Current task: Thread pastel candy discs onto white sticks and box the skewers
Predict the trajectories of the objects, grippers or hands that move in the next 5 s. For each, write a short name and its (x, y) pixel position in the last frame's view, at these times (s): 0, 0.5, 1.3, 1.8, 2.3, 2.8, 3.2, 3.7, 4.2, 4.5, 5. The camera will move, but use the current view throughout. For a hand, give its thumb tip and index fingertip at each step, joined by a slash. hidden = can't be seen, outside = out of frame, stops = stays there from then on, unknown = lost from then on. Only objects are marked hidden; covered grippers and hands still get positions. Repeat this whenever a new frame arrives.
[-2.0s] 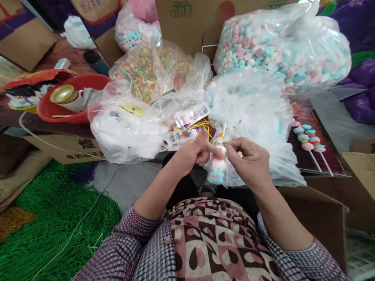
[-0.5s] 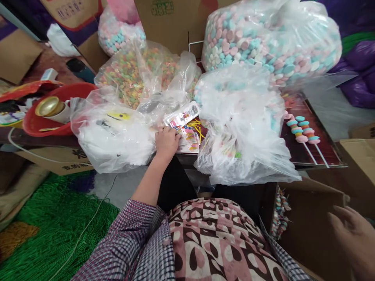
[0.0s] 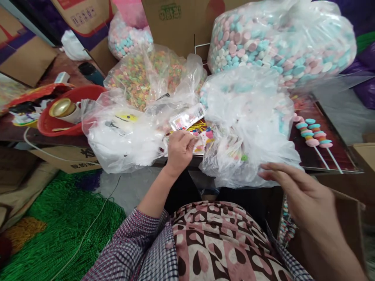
candy skewer with pink tip: (306, 133) (306, 133) (306, 133) (306, 133) (306, 133) (306, 133) (306, 133) (309, 130) (286, 153) (258, 156) (248, 165)
clear printed candy wrapper: (199, 140) (231, 152) (230, 159) (231, 160) (234, 156) (228, 156) (226, 147) (218, 139) (225, 145) (225, 152) (233, 162)
left hand: (197, 138)/(197, 140) (230, 160)/(228, 154) (225, 152)/(212, 164) (228, 156)/(221, 162) (222, 152)/(220, 159) (217, 149)/(216, 155) (217, 146)/(216, 150) (211, 141)/(208, 145) (215, 144)/(213, 150) (213, 148)/(213, 154) (221, 156)/(219, 160)
right hand: (260, 166)/(255, 160) (237, 153)/(239, 156) (241, 151)/(240, 161) (241, 153)/(241, 168) (253, 161)/(244, 156) (240, 162)/(235, 167) (323, 151)/(320, 150) (323, 154)/(316, 154) (305, 172)/(299, 169) (290, 174)/(283, 172) (296, 176)/(289, 175)

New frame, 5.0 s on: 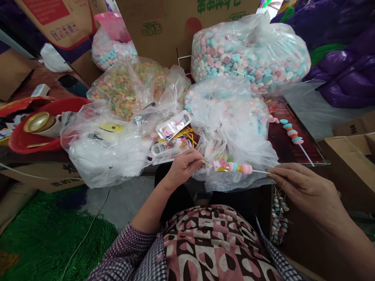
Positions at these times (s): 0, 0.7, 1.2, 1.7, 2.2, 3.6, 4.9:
candy skewer with pink tip: (232, 167) (229, 170) (219, 163) (210, 156) (210, 147) (200, 142) (209, 144)
clear printed candy wrapper: (217, 165) (219, 168) (214, 157) (202, 142) (208, 141) (200, 141) (209, 144)
left hand: (205, 160)/(204, 165) (208, 162)/(206, 163) (214, 158)/(199, 134) (211, 148)/(216, 144) (219, 159)/(222, 157) (220, 156)/(225, 156) (202, 160)/(199, 166)
right hand: (273, 174)/(267, 173) (259, 178)/(256, 181) (239, 179)/(237, 180) (227, 175)/(222, 180) (216, 172)/(213, 182) (213, 172)/(208, 178) (199, 147)/(203, 148)

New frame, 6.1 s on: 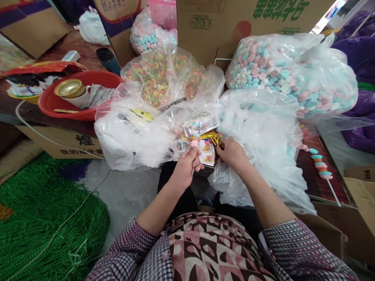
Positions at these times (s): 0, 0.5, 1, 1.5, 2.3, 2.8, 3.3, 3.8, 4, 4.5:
candy skewer with pink tip: (195, 136) (195, 138) (195, 138) (207, 143) (220, 147) (245, 167) (232, 149) (228, 152) (228, 180) (229, 176)
clear printed candy wrapper: (195, 136) (195, 138) (195, 138) (207, 143) (220, 147) (245, 167) (232, 149) (228, 152) (228, 180) (229, 175)
gold twist tie: hidden (220, 146) (221, 139) (210, 155) (216, 161) (226, 178) (223, 166) (221, 168) (228, 162) (231, 160)
left hand: (198, 145)/(199, 154) (197, 146)/(199, 155) (197, 146)/(199, 155) (210, 153)/(208, 160) (217, 156)/(216, 165) (229, 177)/(222, 190) (224, 156)/(220, 170) (226, 157)/(232, 151) (216, 155)/(242, 162) (216, 149)/(222, 181)
right hand: (219, 146)/(218, 145) (224, 147)/(223, 147) (225, 140)/(226, 142) (218, 157)/(219, 158) (218, 163)/(217, 165) (227, 176)/(220, 168) (226, 166)/(224, 169) (228, 170)/(225, 174) (235, 163)/(233, 166) (237, 164)/(234, 169)

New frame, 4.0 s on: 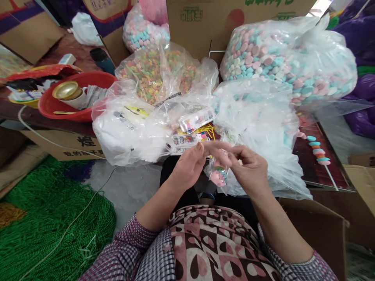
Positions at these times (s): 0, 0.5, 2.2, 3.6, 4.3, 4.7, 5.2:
clear printed candy wrapper: hidden hidden (199, 141) (236, 165) (237, 162) (231, 159) (230, 157)
left hand: (204, 143)/(232, 149) (206, 139)/(215, 170) (196, 133)/(194, 137) (243, 165)/(236, 168) (255, 165)/(251, 167) (241, 158)/(235, 158) (239, 154)/(233, 155)
right hand: (228, 153)/(226, 155) (229, 153)/(227, 157) (322, 190)/(325, 188) (259, 164)/(256, 171) (311, 165)/(289, 177) (326, 168)/(323, 169) (345, 171)/(333, 168)

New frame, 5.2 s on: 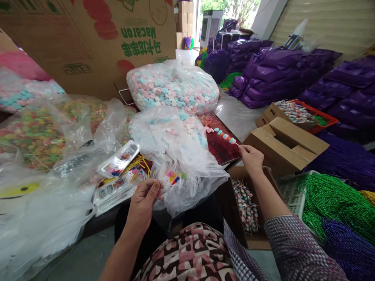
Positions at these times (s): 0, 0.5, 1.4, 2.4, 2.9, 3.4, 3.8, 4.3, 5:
candy skewer with blue tip: (226, 137) (226, 125) (222, 123) (219, 124) (220, 120) (217, 139) (190, 174) (191, 164) (164, 155)
clear printed candy wrapper: (170, 180) (171, 182) (161, 178) (161, 181) (158, 179) (158, 174) (163, 180) (167, 184) (170, 185)
left hand: (158, 183)/(159, 184) (157, 185)/(158, 186) (147, 182)/(149, 185) (148, 183)/(149, 186) (147, 183)/(147, 185) (141, 181)/(143, 180) (140, 188)/(145, 187) (143, 194)/(147, 193) (152, 194)/(155, 193)
right hand: (241, 146)/(238, 146) (243, 127)/(239, 126) (231, 115)/(233, 118) (218, 117)/(228, 119) (225, 95)/(216, 105) (228, 146)/(228, 149) (203, 178)/(203, 174) (196, 181)/(196, 179) (176, 179)/(175, 177)

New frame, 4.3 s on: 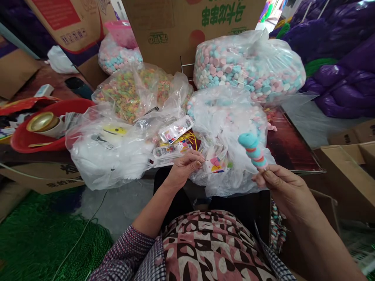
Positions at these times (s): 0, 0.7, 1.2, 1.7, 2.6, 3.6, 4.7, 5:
candy skewer with blue tip: (254, 152) (227, 134) (227, 135) (223, 135) (233, 160) (218, 157) (233, 155) (229, 157)
left hand: (202, 162)/(202, 163) (207, 166)/(209, 166) (208, 165)/(210, 165) (207, 164)/(209, 163) (196, 159)/(197, 161) (210, 162)/(210, 160) (179, 147)/(180, 147) (179, 147)/(178, 147)
right hand: (262, 171)/(257, 169) (242, 160)/(238, 159) (240, 161)/(235, 159) (235, 160)/(230, 157) (253, 178)/(248, 176) (230, 179)/(228, 178) (239, 180)/(238, 178) (235, 180)/(233, 179)

